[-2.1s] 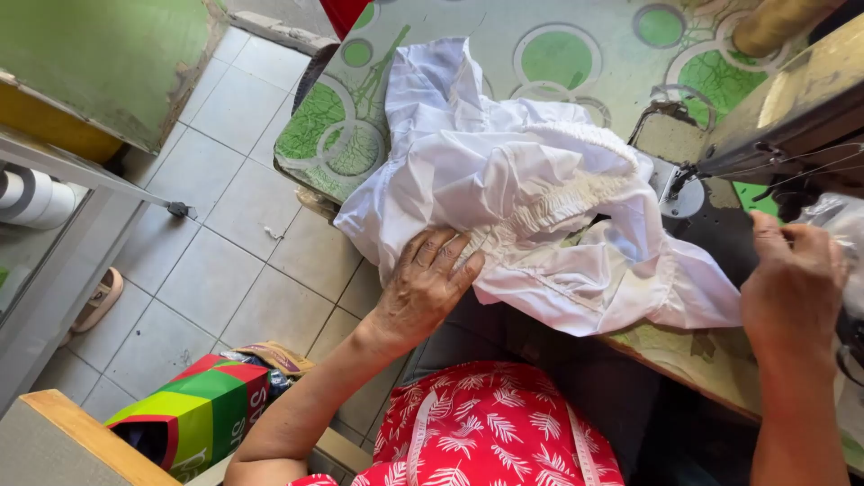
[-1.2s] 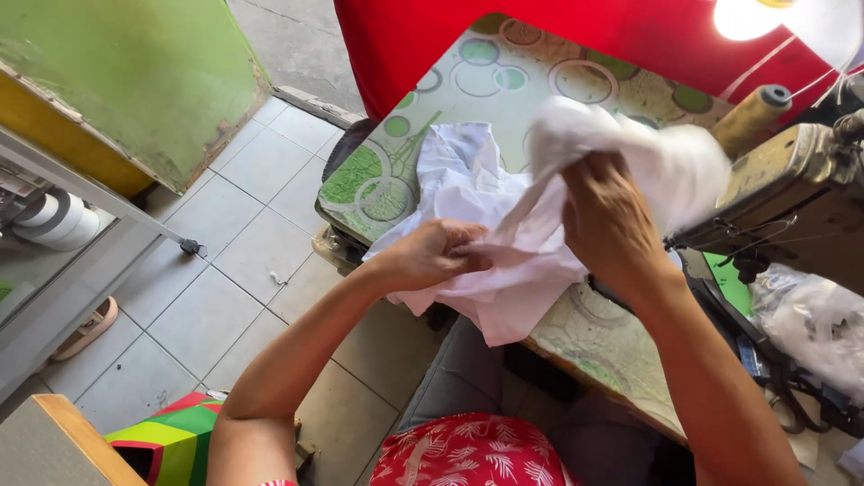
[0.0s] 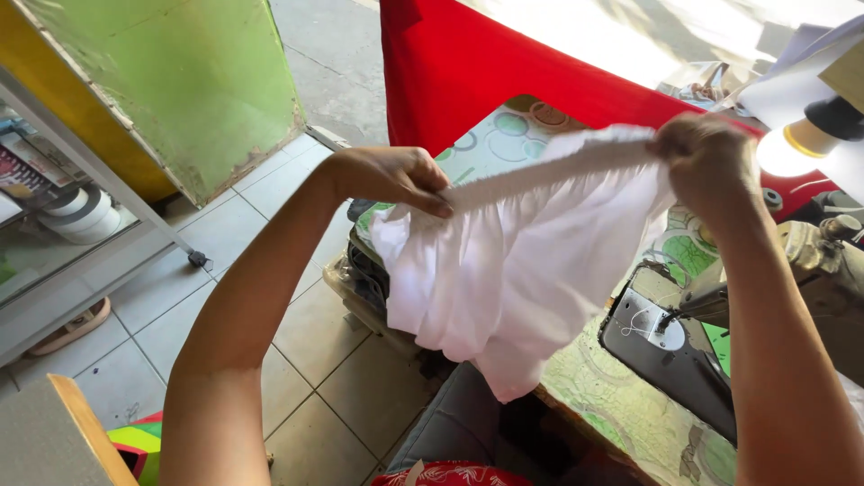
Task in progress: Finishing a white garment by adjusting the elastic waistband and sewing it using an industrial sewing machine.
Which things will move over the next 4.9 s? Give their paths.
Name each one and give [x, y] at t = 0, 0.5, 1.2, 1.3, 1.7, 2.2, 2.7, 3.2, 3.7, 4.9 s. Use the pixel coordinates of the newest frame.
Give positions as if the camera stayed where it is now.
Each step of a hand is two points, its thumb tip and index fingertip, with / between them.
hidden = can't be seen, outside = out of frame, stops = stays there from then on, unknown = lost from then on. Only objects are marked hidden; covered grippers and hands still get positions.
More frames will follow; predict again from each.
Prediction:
white garment with elastic waistband: [520, 257] [500, 296] [514, 282] [517, 283] [524, 293] [501, 260] [503, 289] [487, 269] [500, 276] [533, 326]
left hand: [452, 215]/[410, 200] [478, 251]/[495, 238] [415, 96]/[436, 106] [460, 97]/[472, 80] [457, 207]/[428, 213] [458, 131]/[447, 131] [432, 194]/[439, 182] [544, 348]/[569, 310] [550, 327]/[545, 297] [643, 218]/[658, 228]
right hand: [663, 144]/[648, 144] [550, 258]/[545, 238] [645, 265]/[626, 245] [636, 268]/[620, 241] [657, 311]/[664, 315] [682, 295]/[657, 253] [642, 426]/[616, 381] [541, 377]/[558, 327] [597, 392]/[603, 364] [690, 321]/[679, 295]

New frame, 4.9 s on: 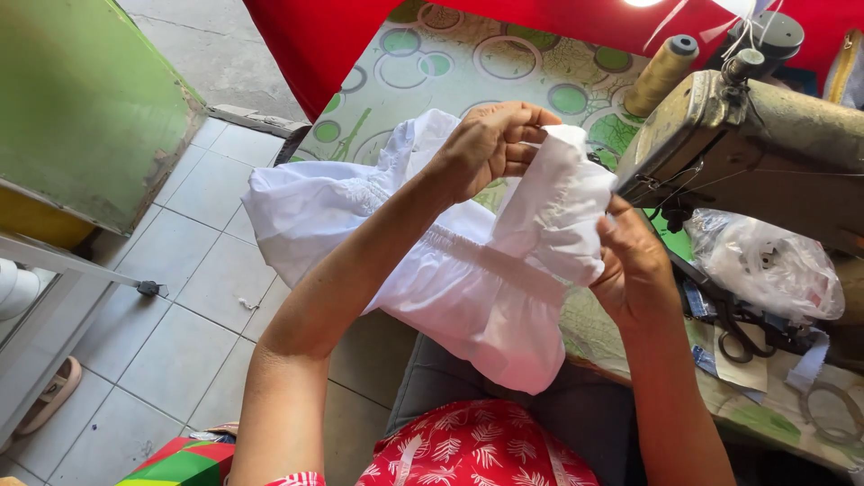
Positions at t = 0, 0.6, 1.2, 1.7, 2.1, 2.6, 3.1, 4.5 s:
white garment with elastic waistband: [452, 270] [446, 263] [449, 254] [448, 263] [448, 258] [423, 253] stops
left hand: [533, 116]/[554, 122] [533, 136]/[537, 122] [529, 144]/[518, 126] [544, 141]/[541, 131] [535, 139]/[537, 126] [390, 149]/[388, 145] [367, 217]/[362, 197] [403, 94]/[415, 97]
right hand: [606, 217]/[595, 190] [487, 297]/[495, 253] [468, 351]/[462, 310] unknown

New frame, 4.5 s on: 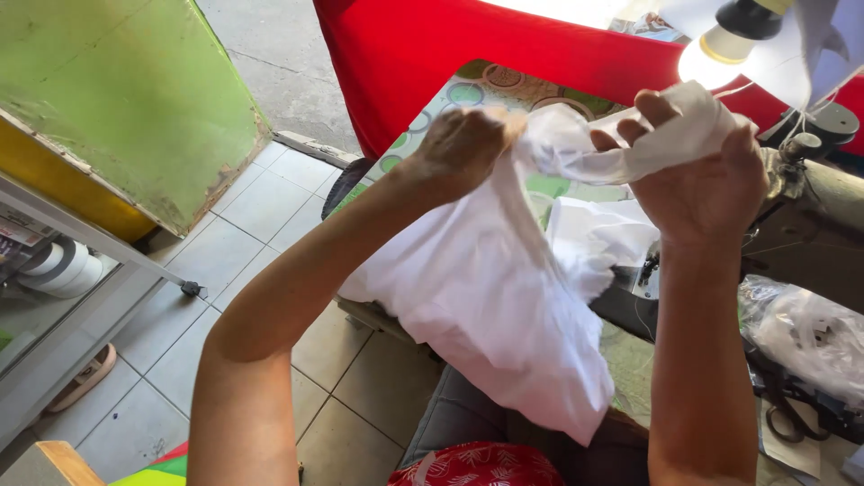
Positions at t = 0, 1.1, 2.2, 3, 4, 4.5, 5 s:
white garment with elastic waistband: [493, 277] [491, 262] [457, 265] [471, 277] [467, 208] [482, 226] [483, 224]
left hand: [487, 139]/[498, 142] [457, 249]/[462, 256] [457, 266]/[469, 261] [475, 241]/[473, 236] [577, 299]/[586, 283] [585, 339]/[588, 324] [558, 311]/[547, 304]
right hand: [739, 128]/[684, 97] [511, 365]/[503, 354] [484, 278]/[489, 269] [504, 285]/[514, 276] [561, 265]/[551, 249] [579, 315]/[570, 319] [587, 312]/[582, 311]

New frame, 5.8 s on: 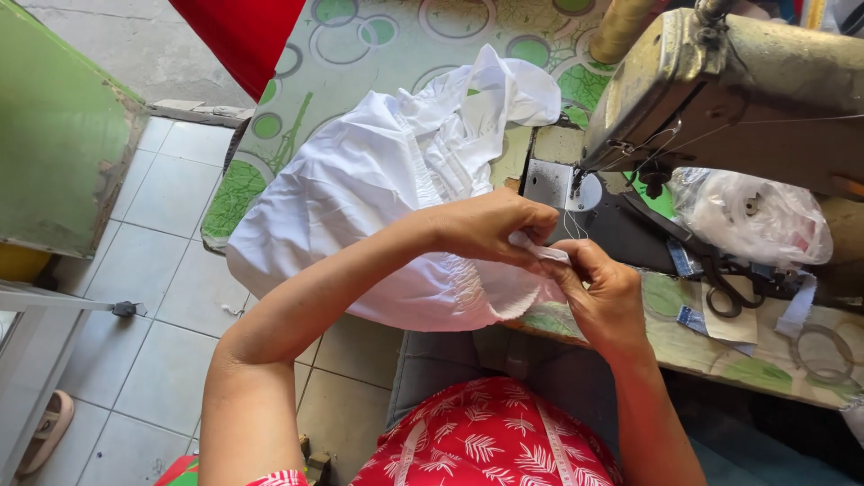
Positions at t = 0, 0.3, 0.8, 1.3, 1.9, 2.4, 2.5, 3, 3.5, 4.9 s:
white garment with elastic waistband: [391, 196] [389, 198] [386, 208] [385, 214] [385, 201] [389, 195] [395, 201] [399, 202] [402, 199] [418, 178]
left hand: [538, 270]/[538, 242] [530, 267]/[530, 245] [513, 303]/[518, 275] [515, 300]/[520, 280] [517, 258]/[523, 255] [517, 259]/[522, 260] [518, 254]/[522, 258] [516, 255]/[526, 248] [523, 254]/[516, 260] [548, 257]/[553, 249]
right hand: [546, 262]/[548, 257] [529, 278]/[544, 251] [528, 306]/[534, 289] [530, 306]/[532, 299] [484, 310]/[489, 276] [555, 310]/[548, 300] [552, 290]/[548, 276] [532, 291]/[533, 271] [536, 290]/[537, 270] [581, 212]/[584, 209]

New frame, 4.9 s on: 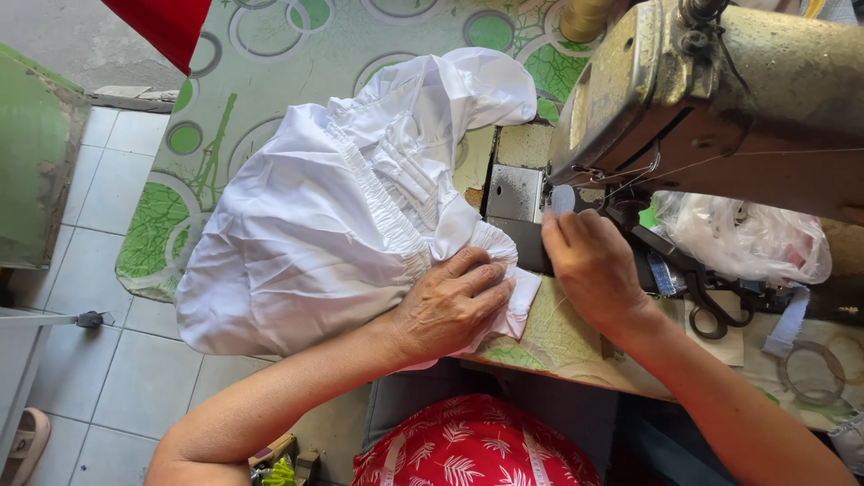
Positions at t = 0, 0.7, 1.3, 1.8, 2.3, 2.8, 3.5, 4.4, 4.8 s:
white garment with elastic waistband: [351, 209] [361, 200] [368, 196] [370, 190] [371, 187] [370, 189] [366, 191] [368, 198] [368, 204]
left hand: [508, 296]/[514, 285] [516, 236]/[513, 235] [506, 253]/[515, 229] [509, 252]/[519, 236] [511, 243]/[518, 229] [510, 238]/[518, 227] [506, 232]/[514, 226] [509, 231]/[506, 251] [501, 252]/[513, 244]
right hand: [549, 229]/[553, 224] [526, 258]/[530, 246] [523, 256]/[532, 234] [530, 252]/[537, 243] [530, 254]/[540, 224] [531, 250]/[539, 224] [533, 259]/[547, 218] [535, 248]/[530, 236] [527, 252]/[530, 233]

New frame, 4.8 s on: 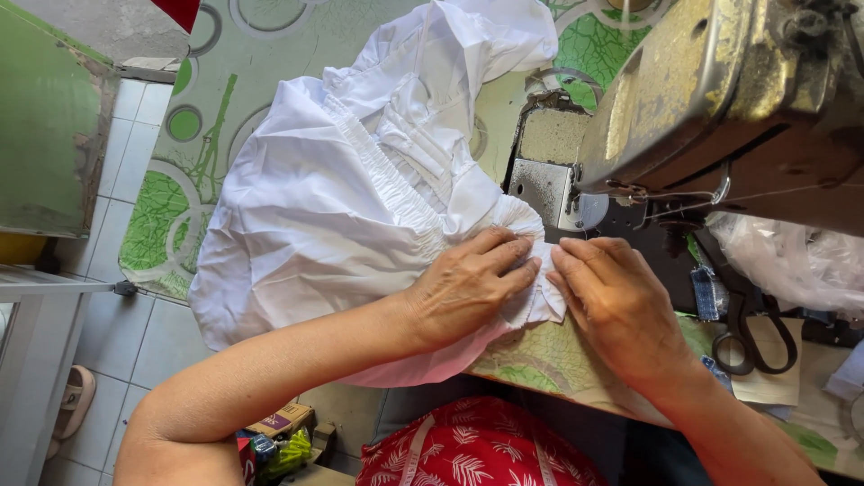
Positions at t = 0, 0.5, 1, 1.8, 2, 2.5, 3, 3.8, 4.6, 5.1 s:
white garment with elastic waistband: [371, 209] [361, 236] [359, 247] [364, 257] [360, 256] [362, 255] [367, 250] [354, 220] [360, 196] [361, 192]
pink measuring tape: [543, 463] [543, 463] [543, 463] outside outside outside outside [591, 423] [579, 274] [578, 252]
left hand: [520, 268]/[534, 260] [515, 279]/[536, 274] [518, 283]/[538, 272] [526, 285]/[543, 273] [525, 284]/[542, 273] [524, 283]/[541, 272] [515, 276]/[540, 269] stops
right hand: [550, 270]/[555, 249] [574, 337]/[573, 293] [518, 411]/[514, 398] outside [576, 427]/[563, 393] [620, 480]/[619, 475] [540, 436]/[543, 422] [610, 295]/[601, 294] [589, 259]/[581, 257] [586, 255]/[581, 258]

